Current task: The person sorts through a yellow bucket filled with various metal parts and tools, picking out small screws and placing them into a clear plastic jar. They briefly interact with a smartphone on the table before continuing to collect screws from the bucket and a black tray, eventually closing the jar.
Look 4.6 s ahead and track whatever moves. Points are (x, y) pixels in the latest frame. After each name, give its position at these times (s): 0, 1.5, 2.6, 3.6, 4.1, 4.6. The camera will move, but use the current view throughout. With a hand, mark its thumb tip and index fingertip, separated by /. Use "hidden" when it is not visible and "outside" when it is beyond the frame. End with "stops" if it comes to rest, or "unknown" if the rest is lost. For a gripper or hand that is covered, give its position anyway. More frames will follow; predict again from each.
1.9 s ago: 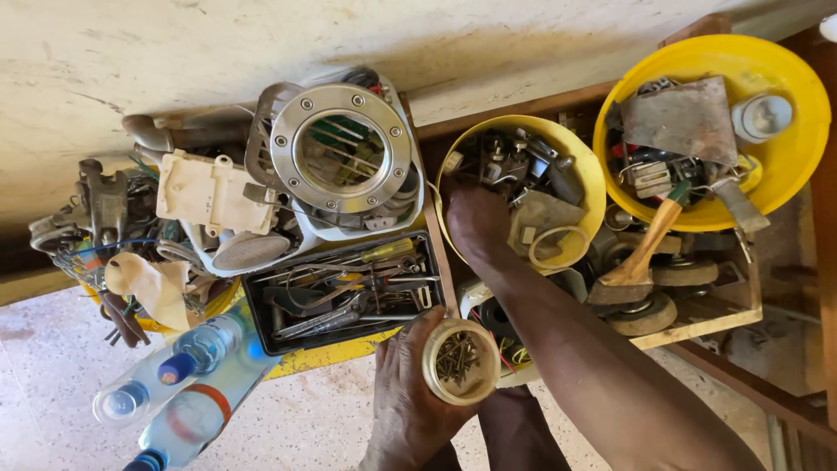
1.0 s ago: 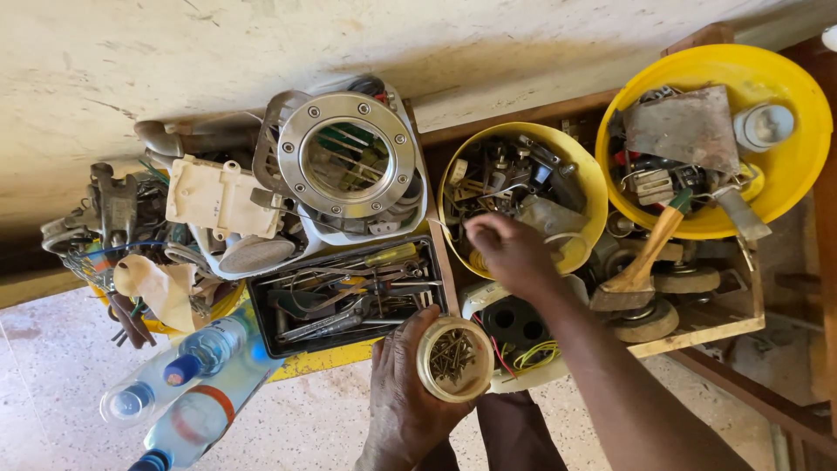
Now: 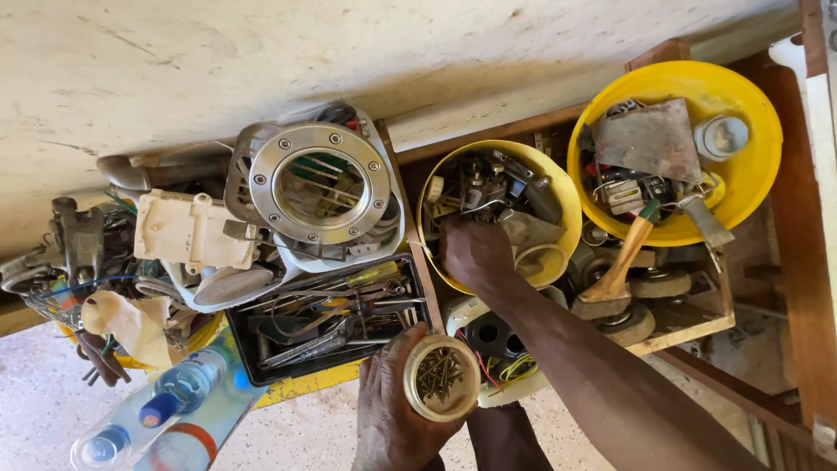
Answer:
clear plastic jar of screws: (439, 377) (458, 368) (459, 384) (438, 385) (444, 390) (442, 382)
left hand: (470, 394)/(419, 330) (494, 389)/(434, 321) (487, 402)/(434, 334) (474, 401)/(417, 337) (478, 405)/(421, 339) (475, 393)/(419, 332)
right hand: (459, 246)/(454, 246) (435, 244)/(442, 236) (464, 237)/(451, 255) (476, 253)/(477, 265) (456, 227)/(447, 231) (435, 240)/(448, 241)

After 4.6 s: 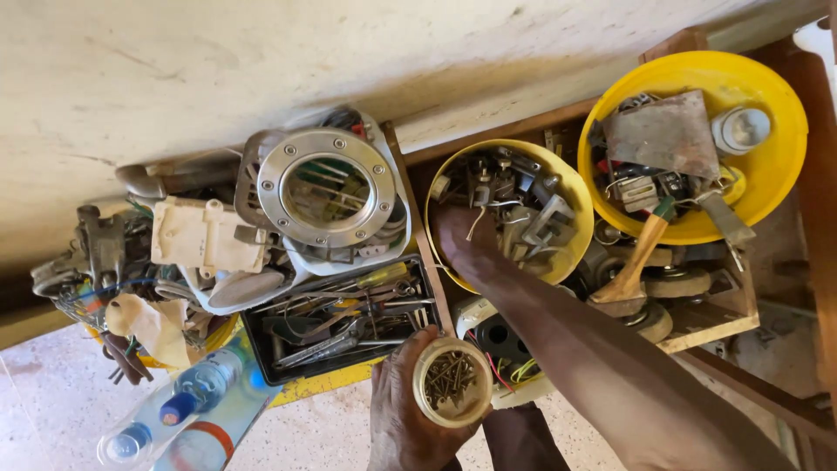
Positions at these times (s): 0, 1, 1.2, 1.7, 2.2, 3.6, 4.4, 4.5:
clear plastic jar of screws: (451, 381) (468, 366) (466, 362) (424, 420) outside (506, 446) (577, 263) (583, 259)
left hand: (485, 392)/(427, 330) (490, 385)/(437, 326) (474, 377)/(441, 327) (492, 394)/(424, 343) (481, 426)/(416, 368) (498, 462)/(471, 361) (461, 274)/(453, 301) (454, 274)/(451, 300)
right hand: (444, 238)/(458, 239) (514, 365)/(508, 359) (467, 406)/(457, 410) (533, 367)/(528, 338) (463, 432)/(459, 360) (537, 393)/(508, 364) (549, 271)/(542, 253) (552, 279)/(544, 252)

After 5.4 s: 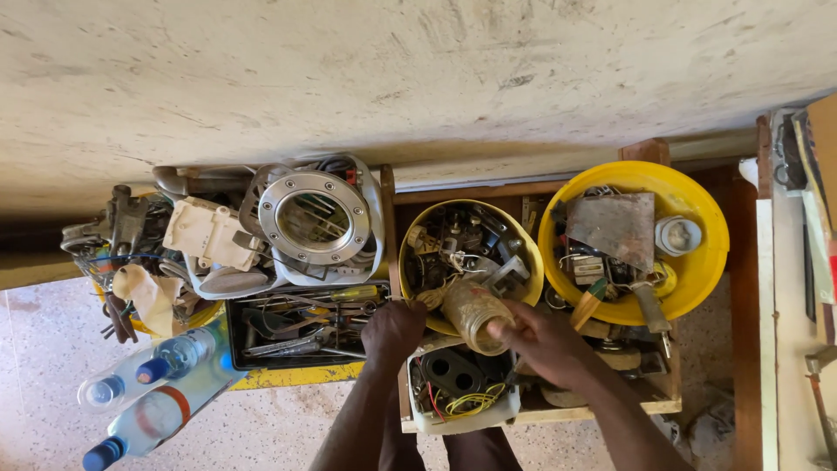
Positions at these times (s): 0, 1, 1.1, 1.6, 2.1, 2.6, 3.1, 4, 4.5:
clear plastic jar of screws: (476, 315) (486, 325) (486, 325) (486, 325) (486, 325) (486, 325) (486, 325) (506, 326) (579, 357)
pale yellow bucket of metal parts: (471, 264) (468, 267) (467, 268) (473, 266) (498, 269) (497, 268) (480, 266) (471, 268) (471, 268)
left hand: (419, 299)/(409, 324) (428, 304)/(409, 328) (427, 306)/(403, 327) (426, 310)/(409, 324) (424, 315)/(424, 353) (421, 307)/(420, 351) (415, 296)/(414, 331) (397, 336)/(399, 359) (441, 295)/(445, 277)
right hand: (502, 326)/(501, 302) (525, 266)/(542, 253) (526, 258)/(542, 251) (520, 248)/(553, 267) (567, 248)/(609, 277) (572, 259)/(601, 288) (540, 261)/(568, 287) (540, 324)/(532, 298) (624, 374)/(623, 339)

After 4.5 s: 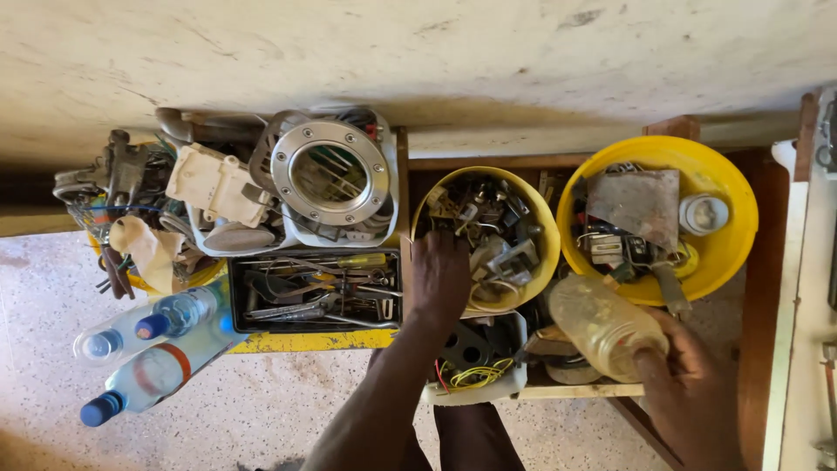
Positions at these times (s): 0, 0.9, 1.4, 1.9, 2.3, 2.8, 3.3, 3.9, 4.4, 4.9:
clear plastic jar of screws: (607, 328) (591, 321) (482, 291) stops
left hand: (454, 266)/(458, 248) (515, 309)/(517, 294) (415, 307)/(424, 291) (386, 405)/(397, 374) outside outside outside (273, 425)/(287, 405) (347, 314)/(346, 300) (334, 303)/(338, 297)
right hand: (643, 351)/(643, 316) (625, 342)/(628, 307) (503, 294)/(505, 266) (507, 303)/(531, 278) outside (258, 448)/(262, 446) (321, 413)/(325, 408) (373, 320)/(385, 296) (378, 319)/(371, 304) (366, 312)/(367, 310)

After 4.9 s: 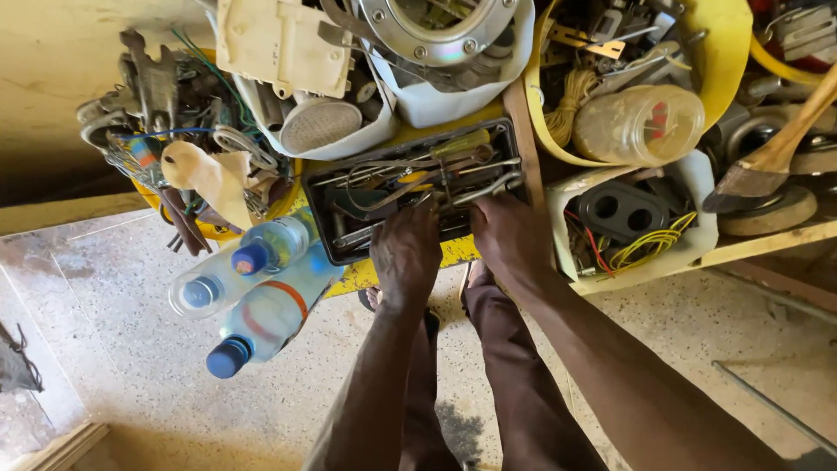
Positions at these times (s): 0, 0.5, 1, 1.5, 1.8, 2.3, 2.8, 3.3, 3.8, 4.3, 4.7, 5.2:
clear plastic jar of screws: (638, 126) (638, 126) (638, 126) (638, 126) (638, 126) (638, 126) (634, 128) (649, 138) (452, 345) (453, 355) (445, 358) (455, 331)
left hand: (434, 210)/(432, 205) (432, 203)/(427, 197) (441, 211)/(445, 214) (439, 211)/(454, 201) (433, 217)/(450, 199) (431, 222)/(437, 210) (433, 235)/(445, 230) (446, 278)/(454, 269) (413, 305)/(444, 292) (409, 316)/(444, 302) (400, 320)/(432, 308) (409, 297)/(436, 285)
right hand: (472, 213)/(471, 211) (471, 208)/(464, 204) (523, 236)/(510, 230) (480, 205)/(484, 213) (484, 203)/(492, 222) (493, 213)/(502, 227) (665, 152)/(676, 138) (640, 188)/(653, 179) (482, 362)/(477, 344) (479, 208)/(493, 231) (467, 193)/(499, 222) (497, 290)/(487, 282)

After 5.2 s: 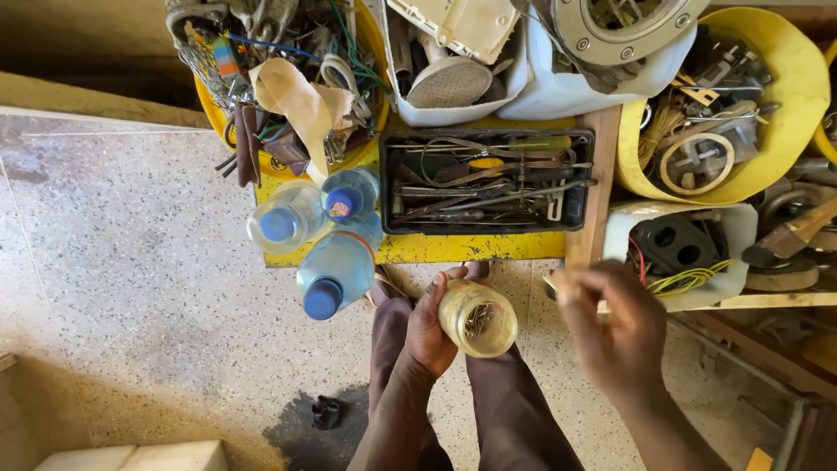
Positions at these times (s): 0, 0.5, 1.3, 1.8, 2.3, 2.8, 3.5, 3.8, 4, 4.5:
clear plastic jar of screws: (477, 318) (478, 320) (489, 327) (491, 328) (492, 330) (489, 312) (492, 304) (497, 316) stops
left hand: (440, 276)/(465, 270) (447, 273)/(471, 268) (458, 278)/(482, 272) (456, 278)/(480, 271) (459, 283)/(484, 280) (453, 271)/(479, 268) (460, 262)/(482, 258) (465, 272)/(489, 268) stops
right hand: (561, 282)/(551, 273) (525, 232)/(508, 222) (517, 215)/(498, 213) (542, 224)/(518, 221) (537, 212)/(522, 198) (532, 212)/(528, 206) (543, 263)/(541, 256) (530, 224)/(514, 215) (531, 224)/(513, 213) (536, 217)/(532, 213)

